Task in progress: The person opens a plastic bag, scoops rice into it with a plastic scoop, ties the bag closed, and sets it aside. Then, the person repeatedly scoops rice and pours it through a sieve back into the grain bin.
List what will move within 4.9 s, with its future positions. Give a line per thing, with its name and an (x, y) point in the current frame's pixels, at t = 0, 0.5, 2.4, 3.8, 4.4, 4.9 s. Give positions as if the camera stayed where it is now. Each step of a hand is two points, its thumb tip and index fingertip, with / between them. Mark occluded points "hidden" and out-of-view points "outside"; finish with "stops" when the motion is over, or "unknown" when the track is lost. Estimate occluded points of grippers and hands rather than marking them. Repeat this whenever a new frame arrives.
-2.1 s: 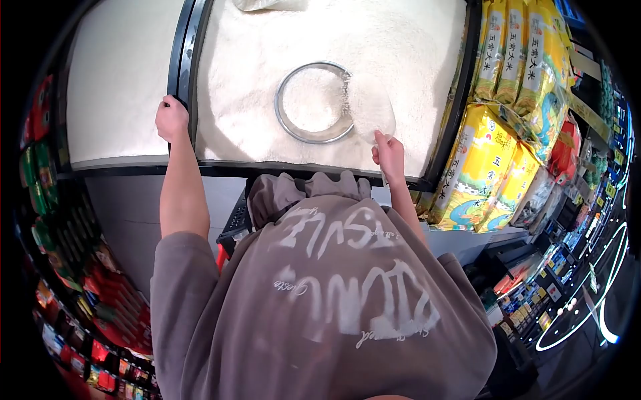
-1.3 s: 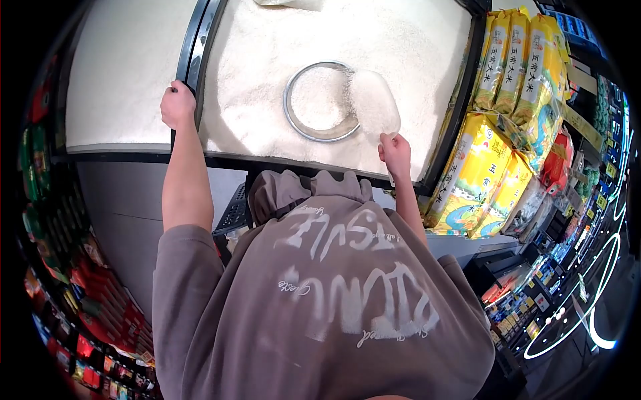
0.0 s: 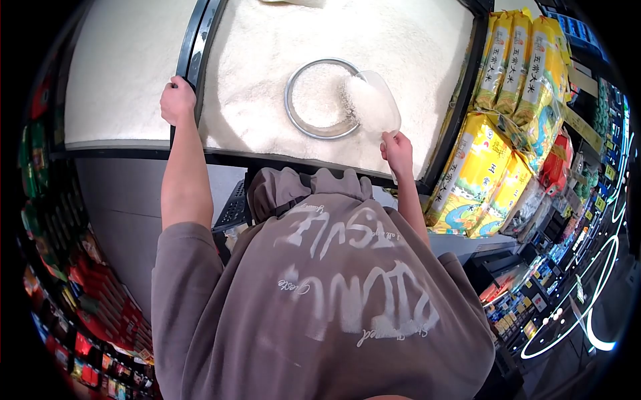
clear plastic scoop: (376, 106) (389, 111) (373, 112) (360, 108) (362, 100) (366, 94)
right hand: (383, 134)/(381, 139) (395, 138)/(391, 142) (380, 142)/(380, 146) (377, 136)/(381, 139) (370, 136)/(374, 134) (372, 131)/(377, 125)

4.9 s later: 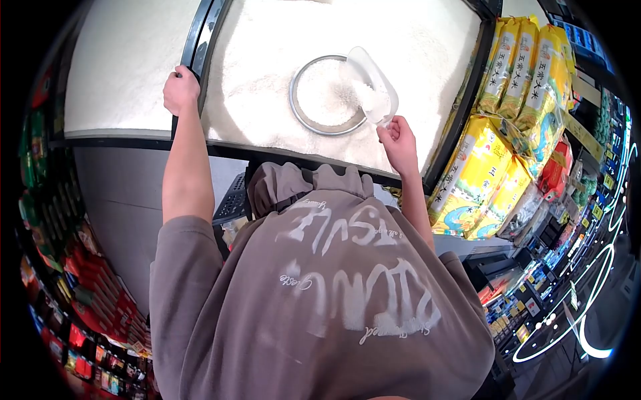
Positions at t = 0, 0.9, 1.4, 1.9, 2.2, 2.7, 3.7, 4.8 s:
clear plastic scoop: (374, 91) (403, 123) (405, 130) (398, 115) (398, 115) (398, 115) (414, 156) (403, 137)
right hand: (376, 129)/(381, 123) (411, 137)/(409, 142) (415, 144)/(411, 145) (411, 153)/(411, 140) (412, 152)/(411, 140) (390, 146)/(399, 140) (410, 168)/(414, 167) (398, 171)/(398, 167)

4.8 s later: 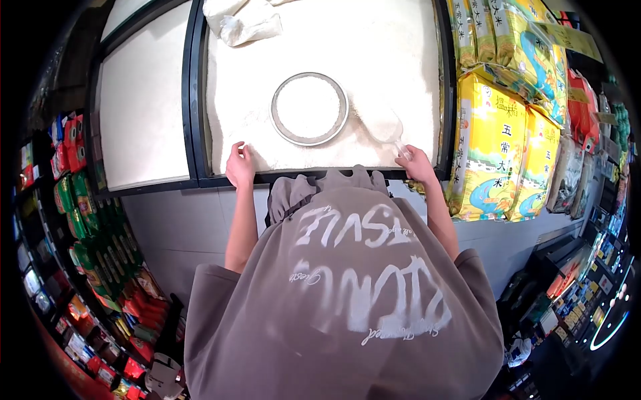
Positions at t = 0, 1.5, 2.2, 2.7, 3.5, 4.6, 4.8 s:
clear plastic scoop: (382, 122) (353, 111) (404, 123) (392, 127) (376, 117) (384, 114) (385, 111)
left hand: (246, 147)/(242, 145) (290, 139)/(289, 147) (296, 148)/(297, 154) (263, 97)/(259, 106) (266, 85)/(260, 90) (341, 93)/(333, 75) (360, 118)/(351, 97)
right hand: (397, 160)/(398, 157) (382, 155)/(378, 129) (406, 156)/(417, 148) (403, 156)/(409, 153) (386, 146)/(390, 150) (399, 154)/(402, 159) (408, 161)/(413, 165)

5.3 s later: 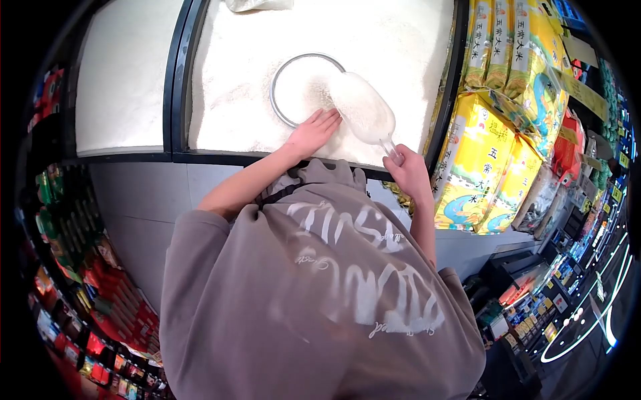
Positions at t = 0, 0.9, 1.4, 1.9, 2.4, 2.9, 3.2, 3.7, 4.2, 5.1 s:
clear plastic scoop: (366, 112) (332, 116) (322, 90) (328, 87) (415, 104) (398, 112) (386, 104) (380, 110) (368, 124) (374, 120)
round metal sieve: (309, 92) (312, 90) (312, 91) (310, 89) (317, 90) (318, 88) (326, 87) (313, 87) (284, 88) (302, 87)
left hand: (322, 134)/(336, 119) (273, 105)/(274, 105) (289, 122)/(288, 127) (271, 88)/(270, 90) (340, 63)/(340, 63) (322, 137)/(318, 137) (280, 97)/(276, 100) (274, 84)/(272, 87) (241, 84)/(244, 81) (259, 78)/(263, 76)
right hand: (388, 160)/(394, 162) (362, 155)/(370, 151) (352, 127)/(359, 125) (359, 128)/(364, 115) (416, 153)/(425, 145) (397, 147)/(403, 144) (388, 135)/(394, 134) (379, 143)/(384, 142) (364, 150)/(363, 152) (367, 150)/(363, 150)

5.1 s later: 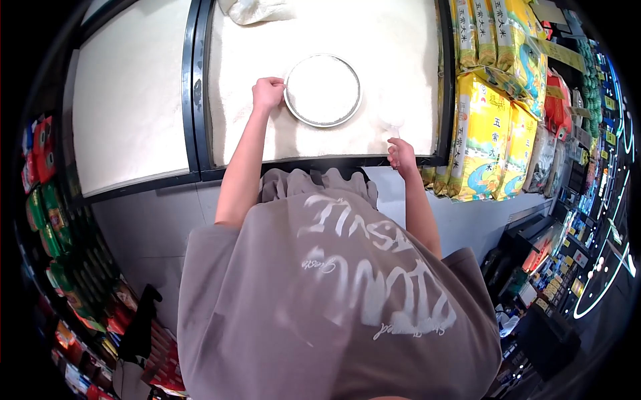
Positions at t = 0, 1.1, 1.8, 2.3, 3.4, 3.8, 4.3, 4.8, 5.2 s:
clear plastic scoop: (392, 111) (392, 112) (385, 91) (390, 89) (346, 93) (325, 101) (329, 108) (346, 119) (352, 123)
left hand: (280, 86)/(282, 84) (325, 112)/(316, 78) (236, 138)/(239, 133) (235, 134)/(228, 121) (227, 134)/(225, 126) (236, 132)/(234, 130) (233, 131)/(233, 142) (225, 132)/(226, 129) (227, 136)/(228, 128)
right hand: (392, 140)/(387, 141) (392, 139)/(387, 140) (382, 108)/(383, 117) (385, 125)/(389, 129) (367, 137)/(373, 139) (357, 140)/(363, 139) (363, 143)/(369, 141) (376, 153)/(381, 152) (383, 158)/(388, 156)

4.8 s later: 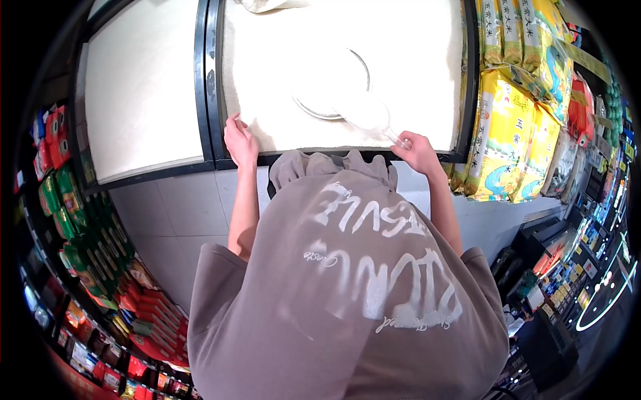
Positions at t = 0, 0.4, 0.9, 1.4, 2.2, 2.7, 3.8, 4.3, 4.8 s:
clear plastic scoop: (364, 112) (369, 116) (364, 120) (383, 120) (394, 99) (439, 119) (379, 86) (357, 81) (354, 86)
left hand: (239, 122)/(240, 119) (241, 126)/(242, 118) (247, 120)/(247, 119) (246, 118)/(246, 125) (248, 119)/(248, 129) (247, 119)/(242, 120) (244, 126)/(245, 132) stops
right hand: (393, 149)/(398, 147) (399, 154)/(405, 152) (393, 158)/(398, 155) (406, 162)/(411, 160) (412, 139)/(419, 140) (439, 146)/(445, 152) (402, 123)/(404, 135) (383, 115)/(390, 128) (381, 123)/(392, 136)

